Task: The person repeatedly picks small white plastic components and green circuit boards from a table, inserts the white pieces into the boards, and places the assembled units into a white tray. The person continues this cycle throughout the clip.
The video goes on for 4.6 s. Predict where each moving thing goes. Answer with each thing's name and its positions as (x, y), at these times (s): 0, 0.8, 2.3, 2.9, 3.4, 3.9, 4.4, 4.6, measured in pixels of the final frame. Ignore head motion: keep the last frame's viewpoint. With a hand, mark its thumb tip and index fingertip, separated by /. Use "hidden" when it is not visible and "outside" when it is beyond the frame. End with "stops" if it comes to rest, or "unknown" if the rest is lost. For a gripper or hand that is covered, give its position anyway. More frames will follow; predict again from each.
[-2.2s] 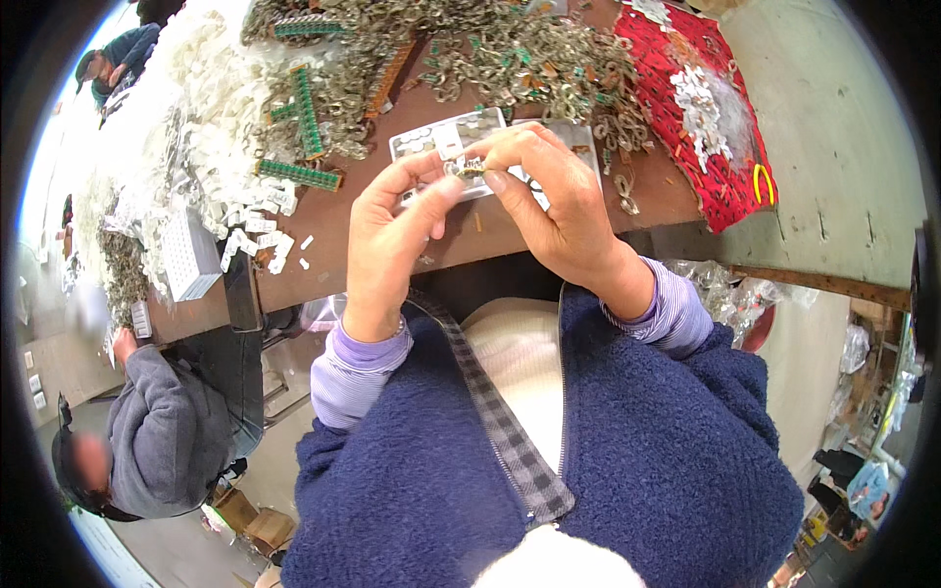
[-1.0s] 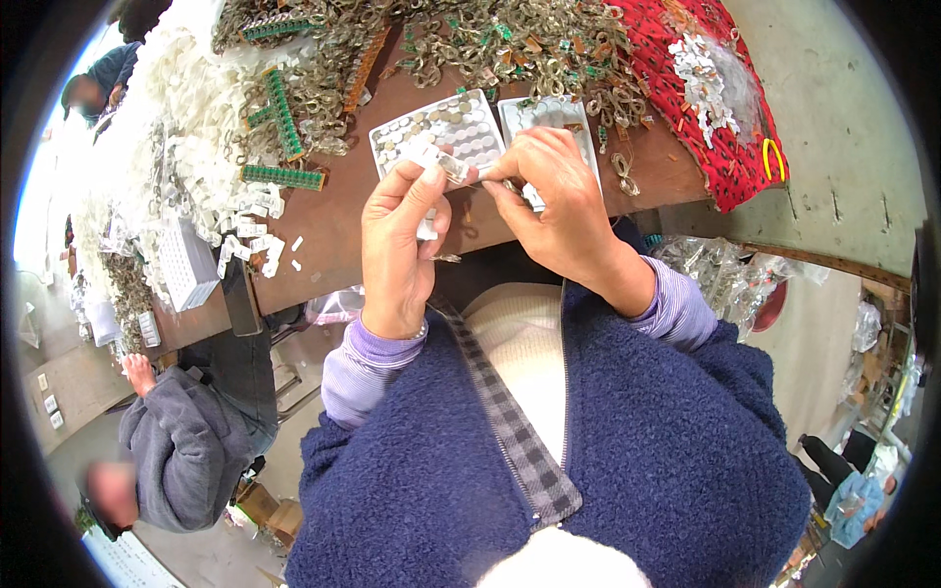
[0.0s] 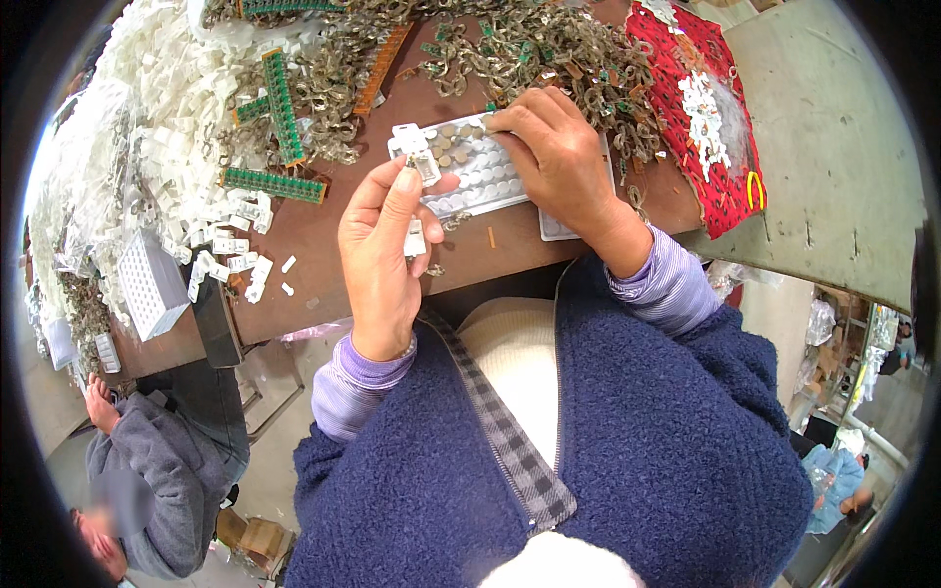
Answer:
white plastic battery case: (416, 153) (529, 172) (515, 173) (540, 189) (552, 203) (633, 203) (646, 178) (648, 186)
assembled white battery case with wire: (415, 238) (482, 219) hidden (490, 226) (551, 241) (602, 254) (611, 222) (612, 227)
coiled wire with circuit board: (456, 220) hidden hidden hidden hidden hidden (659, 215) (658, 218)
left hand: (405, 172)/(418, 154) (529, 209)/(517, 170) (512, 194)/(508, 181) (543, 213)/(533, 185) (540, 217)/(545, 194) (629, 200)/(626, 204) (648, 185)/(645, 172) (650, 193)/(649, 180)
right hand: (507, 139)/(501, 129) (544, 185)/(544, 164) (542, 194)/(542, 173) (563, 208)/(569, 190) (568, 192)/(588, 187) (631, 224)/(654, 217) (705, 181)/(713, 182) (711, 175)/(717, 174)

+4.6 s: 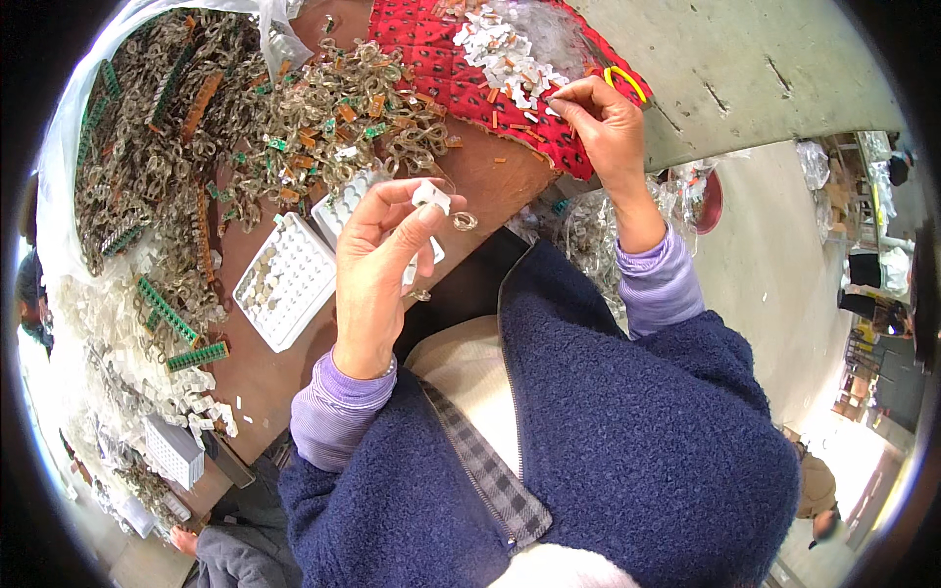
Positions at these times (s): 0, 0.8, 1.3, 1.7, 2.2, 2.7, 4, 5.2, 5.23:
white plastic battery case: (431, 197) (390, 258) (350, 261) (386, 231) hidden hidden hidden hidden hidden
assembled white battery case with wire: (410, 268) (380, 325) (368, 283) hidden hidden hidden (276, 351) (296, 365) (295, 366)
white plastic battery case: hidden hidden hidden hidden hidden hidden (282, 312) (317, 326) (316, 326)
coiled wire with circuit board: (463, 220) (406, 282) (371, 323) hidden hidden hidden hidden hidden hidden
coiled wire with circuit board: hidden hidden hidden (411, 207) (326, 336) (328, 334) (334, 321) (409, 362) (409, 360)
left hand: (431, 207)/(435, 186) (383, 267)/(385, 254) (325, 245)/(367, 245) (398, 230)/(380, 214) (293, 296)/(281, 279) (227, 370)/(211, 371) (298, 329)/(279, 319) (348, 348)/(310, 341) (345, 348)/(309, 340)
right hand: (553, 106)/(558, 101) (409, 257)/(409, 252) (442, 161)/(445, 147) (398, 192)/(405, 178) (336, 271)/(320, 259) (332, 273)/(325, 276) (332, 284)/(334, 294) (355, 343)/(355, 345) (355, 344)/(354, 345)

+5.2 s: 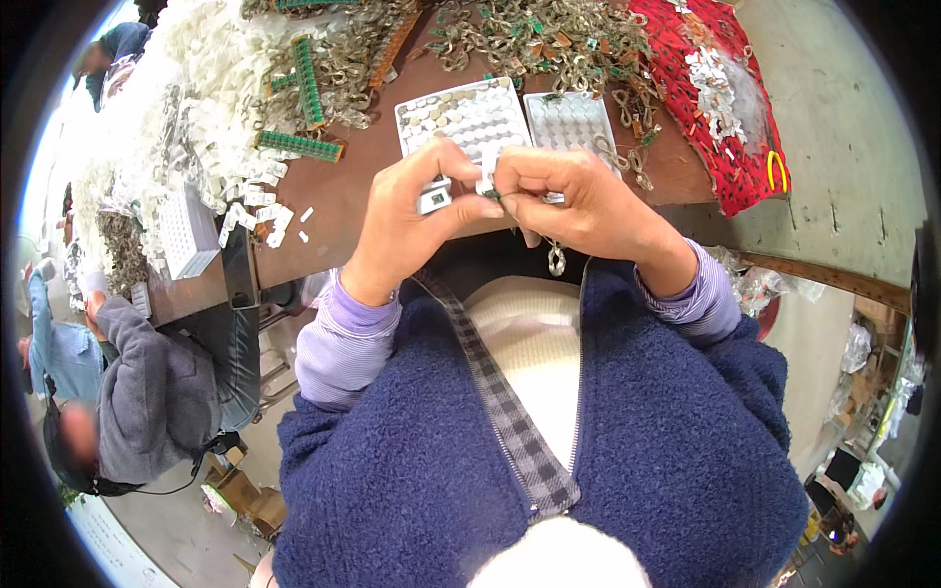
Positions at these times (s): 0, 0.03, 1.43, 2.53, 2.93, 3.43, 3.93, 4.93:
assembled white battery case with wire: (434, 197) (431, 197) (382, 221) (393, 204) (374, 205) (438, 185) (446, 187) (562, 160)
white plastic battery case: (488, 173) (487, 174) (388, 145) (427, 144) (403, 151) (474, 142) (496, 153) (599, 115)
coiled wire with circuit board: (554, 256) (555, 254) (473, 191) (476, 190) (434, 206) (497, 211) (504, 220) (618, 146)
left hand: (497, 213)/(469, 182) (495, 212)/(468, 182) (377, 164)/(393, 148) (428, 171)/(432, 156) (408, 172)/(410, 156) (474, 168)/(477, 152) (486, 172)/(484, 151) (593, 113)/(598, 111)
right hand: (516, 210)/(517, 211) (514, 211)/(514, 211) (464, 117)/(452, 104) (462, 153)/(448, 140) (439, 154)/(431, 143) (499, 158)/(481, 131) (510, 148)/(509, 132) (706, 142)/(715, 145)

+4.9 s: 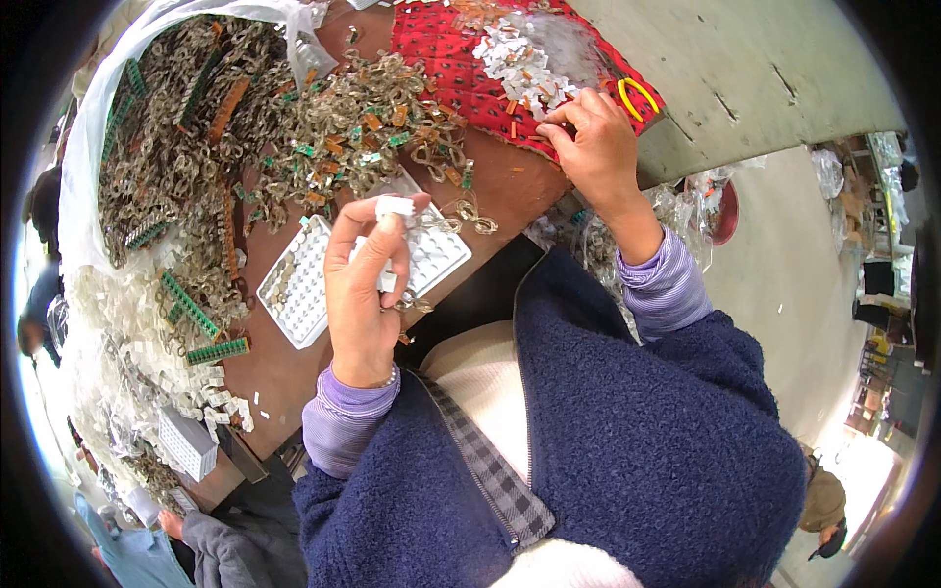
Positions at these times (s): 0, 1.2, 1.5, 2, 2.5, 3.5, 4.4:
assembled white battery case with wire: (385, 278) (360, 337) (380, 314) (374, 305) (379, 299) (325, 327) (335, 292)
white plastic battery case: (394, 209) (377, 271) (397, 244) (384, 242) (388, 229) (353, 276) (366, 236)
coiled wire with circuit board: (429, 223) (392, 350) (431, 227) (406, 331) (406, 326) (388, 350) (396, 326)
left hand: (386, 215)/(393, 203) (362, 286)/(372, 255) (382, 258)/(399, 225) (368, 249)/(376, 224) (382, 242)/(386, 215) (341, 287)/(348, 252) (348, 248)/(356, 216)
right hand: (542, 124)/(552, 121) (441, 232)/(447, 224) (507, 172)/(515, 168) (576, 126)/(582, 114) (527, 169)/(524, 160) (462, 171)/(462, 167) (560, 116)/(565, 111)

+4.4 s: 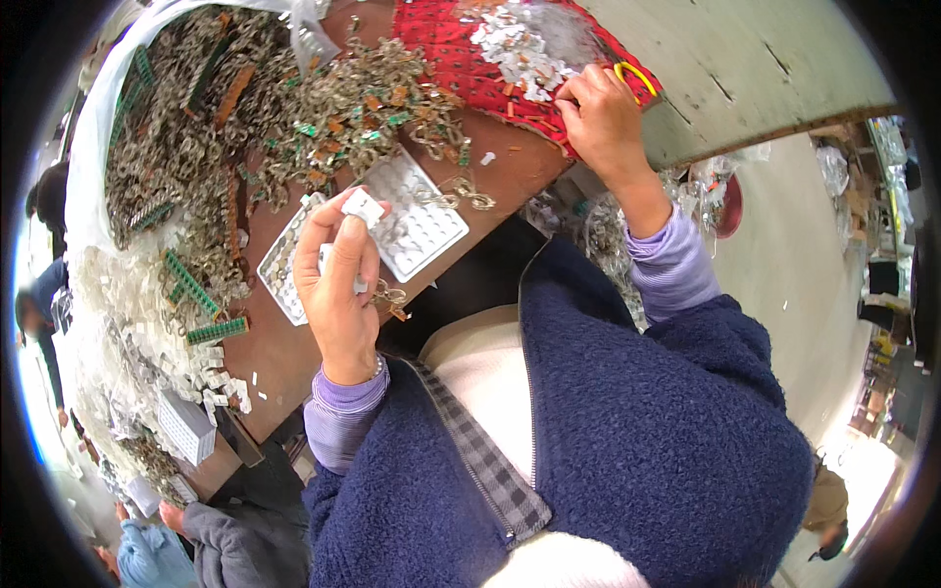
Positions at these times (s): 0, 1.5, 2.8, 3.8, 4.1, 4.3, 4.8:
assembled white battery case with wire: (332, 263) (296, 328) (320, 358) (248, 404) (252, 397) (255, 392) (292, 359)
white plastic battery case: (363, 209) (285, 289) hidden hidden hidden hidden hidden
white plastic battery case: hidden hidden hidden (245, 391) (238, 381) (236, 348) (298, 328)
coiled wire with circuit board: (391, 298) (341, 312) hidden hidden hidden hidden hidden
coiled wire with circuit board: hidden hidden (332, 308) (335, 316) (326, 324) (312, 340) (318, 334)
left hand: (346, 220)/(355, 190) (260, 287)/(287, 280) (340, 314)/(316, 307) (252, 391)/(237, 389) (252, 386)/(240, 385) (261, 358)/(245, 346) (311, 327)/(297, 305)
right hand: (558, 99)/(562, 94) (378, 294)/(367, 279) (336, 308)/(329, 293) (350, 309)/(336, 311) (337, 319)/(325, 325) (328, 335)/(319, 333) (317, 320)/(313, 321)

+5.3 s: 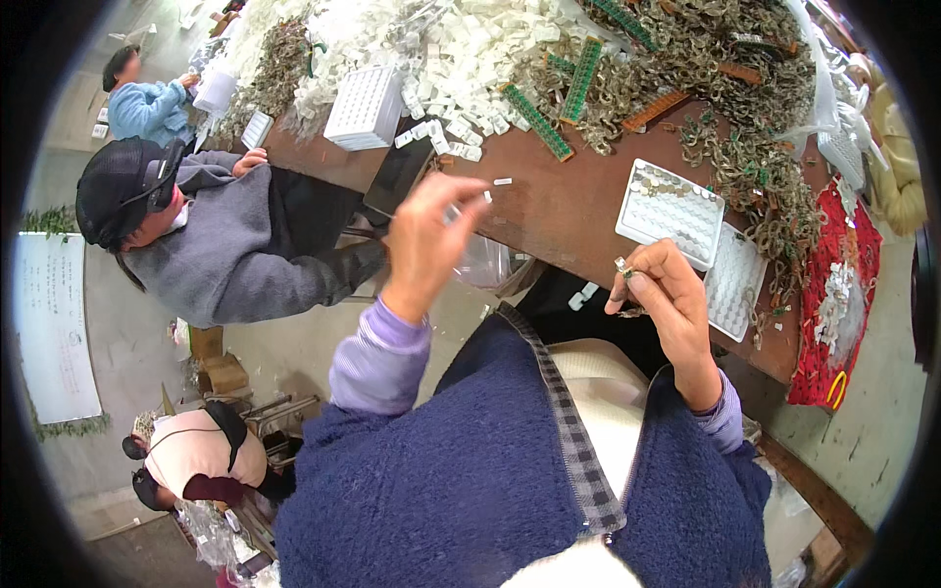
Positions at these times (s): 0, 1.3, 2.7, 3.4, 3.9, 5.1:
assembled white battery case with wire: hidden (621, 226) (644, 265) (666, 277) (587, 212) (625, 224)
white plastic battery case: hidden (668, 208) (682, 259) (710, 279) (640, 193) (681, 212)
coiled wire with circuit board: (626, 287) (689, 239) hidden (691, 318) (638, 264) (663, 266)
left hand: (482, 206)/(480, 186) (664, 236)/(662, 220) (673, 299)/(664, 264) (702, 292)/(699, 290) (630, 204)/(637, 200) (669, 220)/(666, 197)
right hand: (633, 276)/(629, 275) (694, 254)/(695, 250) (679, 303)/(681, 294) (703, 316)/(719, 310) (691, 243)/(697, 213) (708, 240)/(715, 236)

